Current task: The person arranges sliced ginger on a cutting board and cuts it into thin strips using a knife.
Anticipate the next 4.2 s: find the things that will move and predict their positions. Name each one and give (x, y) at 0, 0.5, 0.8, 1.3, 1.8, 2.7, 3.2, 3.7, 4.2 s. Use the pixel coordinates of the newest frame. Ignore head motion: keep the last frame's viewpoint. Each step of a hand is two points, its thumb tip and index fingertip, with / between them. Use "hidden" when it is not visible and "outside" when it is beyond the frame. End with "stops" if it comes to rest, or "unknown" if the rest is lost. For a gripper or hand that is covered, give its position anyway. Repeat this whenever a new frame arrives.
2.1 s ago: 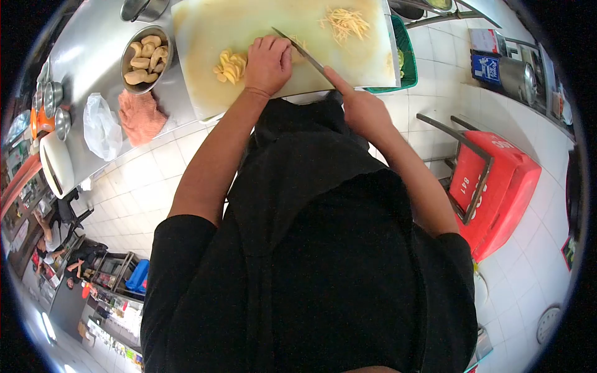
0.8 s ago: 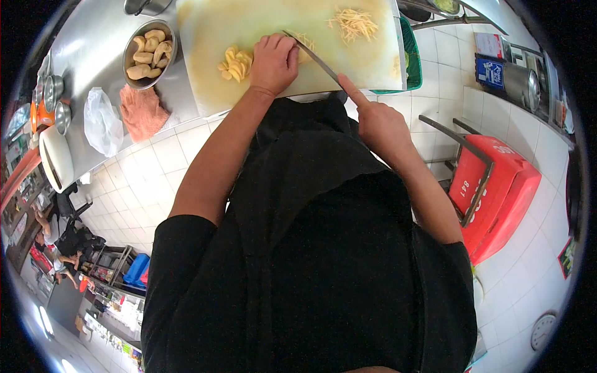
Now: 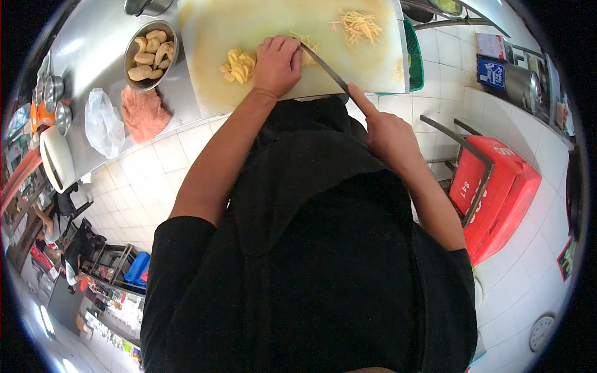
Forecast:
long kitchen knife: (329, 71) (320, 61) (325, 68) (315, 55) (317, 61) (310, 53) (317, 63) (309, 52) (392, 25)
bunch of thin ginger strips: (309, 43) (309, 43) (309, 43) (309, 43) (309, 43) (309, 43) (309, 43) (309, 43) (379, 30)
right hand: (375, 127)/(353, 84) (362, 115)/(342, 72) (372, 127)/(352, 84) (356, 108)/(337, 68) (356, 110)/(340, 76) (343, 99)/(330, 67) (360, 121)/(341, 76) (345, 103)/(329, 64) (409, 87)/(412, 52)

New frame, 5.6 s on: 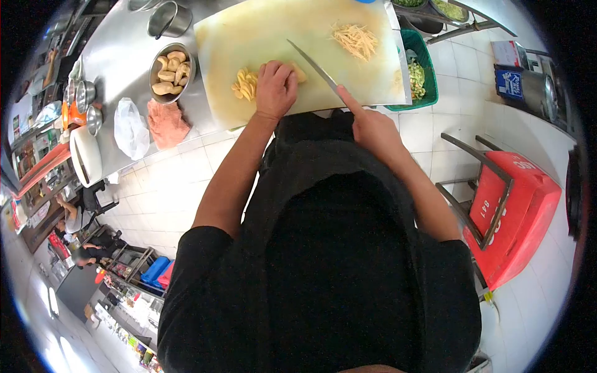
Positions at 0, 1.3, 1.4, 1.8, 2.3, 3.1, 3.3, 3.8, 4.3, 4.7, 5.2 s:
long kitchen knife: (320, 71) (308, 72) (309, 76) (318, 78) (312, 79) (311, 80) (312, 81) (305, 73) (303, 70) (310, 66) (315, 75)
right hand: (359, 124)/(341, 85) (350, 121)/(330, 86) (356, 127)/(333, 90) (363, 138)/(340, 97) (356, 136)/(334, 97) (355, 134)/(332, 94) (357, 137)/(334, 97) (349, 123)/(327, 87) (347, 114)/(325, 81) (351, 115)/(330, 76) (356, 126)/(336, 85)

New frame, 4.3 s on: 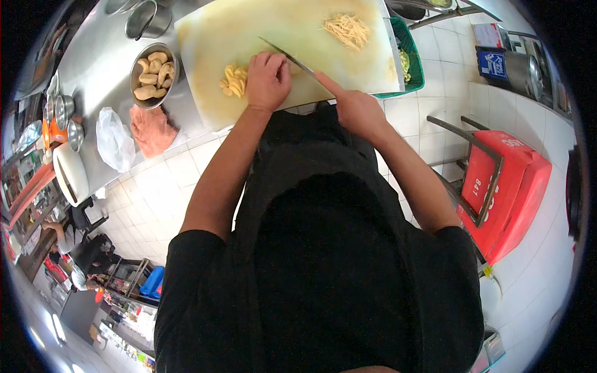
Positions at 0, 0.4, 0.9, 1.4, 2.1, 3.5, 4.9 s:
long kitchen knife: (296, 62) (305, 57) (310, 66) (312, 62) (308, 59) (298, 54) (333, 52)
left hand: (286, 63)/(285, 60) (284, 65)/(282, 60) (275, 61)/(274, 56) (274, 49)/(276, 47) (277, 47)/(277, 47) (274, 48)/(275, 49) (287, 69)/(284, 66)
right hand: (343, 105)/(319, 72) (349, 105)/(326, 67) (354, 116)/(332, 76) (358, 111)/(334, 72) (353, 109)/(328, 69) (339, 97)/(318, 59) (369, 100)/(354, 63)

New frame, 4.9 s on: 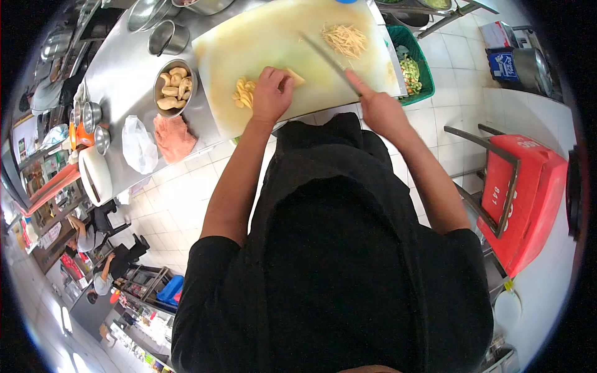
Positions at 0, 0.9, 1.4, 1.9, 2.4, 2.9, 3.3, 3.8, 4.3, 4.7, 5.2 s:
long kitchen knife: (330, 61) (312, 84) (299, 75) (306, 81) (300, 76) (305, 81) (301, 77) (301, 80) (299, 75) (303, 79) (331, 51)
right hand: (368, 104)/(350, 69) (362, 129)/(333, 95) (344, 112)/(318, 82) (363, 127)/(330, 94) (346, 115)/(319, 84) (356, 123)/(327, 91) (348, 116)/(324, 89) (352, 118)/(322, 87) (350, 115)/(321, 83) (356, 123)/(325, 89) (363, 90)/(346, 58)

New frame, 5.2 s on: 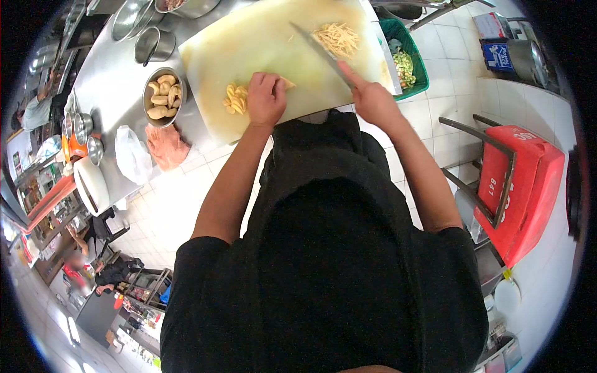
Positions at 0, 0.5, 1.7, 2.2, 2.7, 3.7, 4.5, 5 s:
long kitchen knife: (323, 52) (333, 43) (329, 70) (322, 57) (292, 80) (291, 82) (295, 89) (295, 91)
stack of ginger slices: (286, 84) (287, 85) hidden (271, 83) (274, 82) (279, 83) (276, 82) (280, 86)
right hand: (356, 92)/(339, 60) (367, 88)/(353, 57) (350, 117)/(337, 81) (349, 107)/(343, 76) (337, 125)/(317, 93) (339, 121)/(313, 92) (349, 130)/(319, 98) (351, 134)/(321, 102)

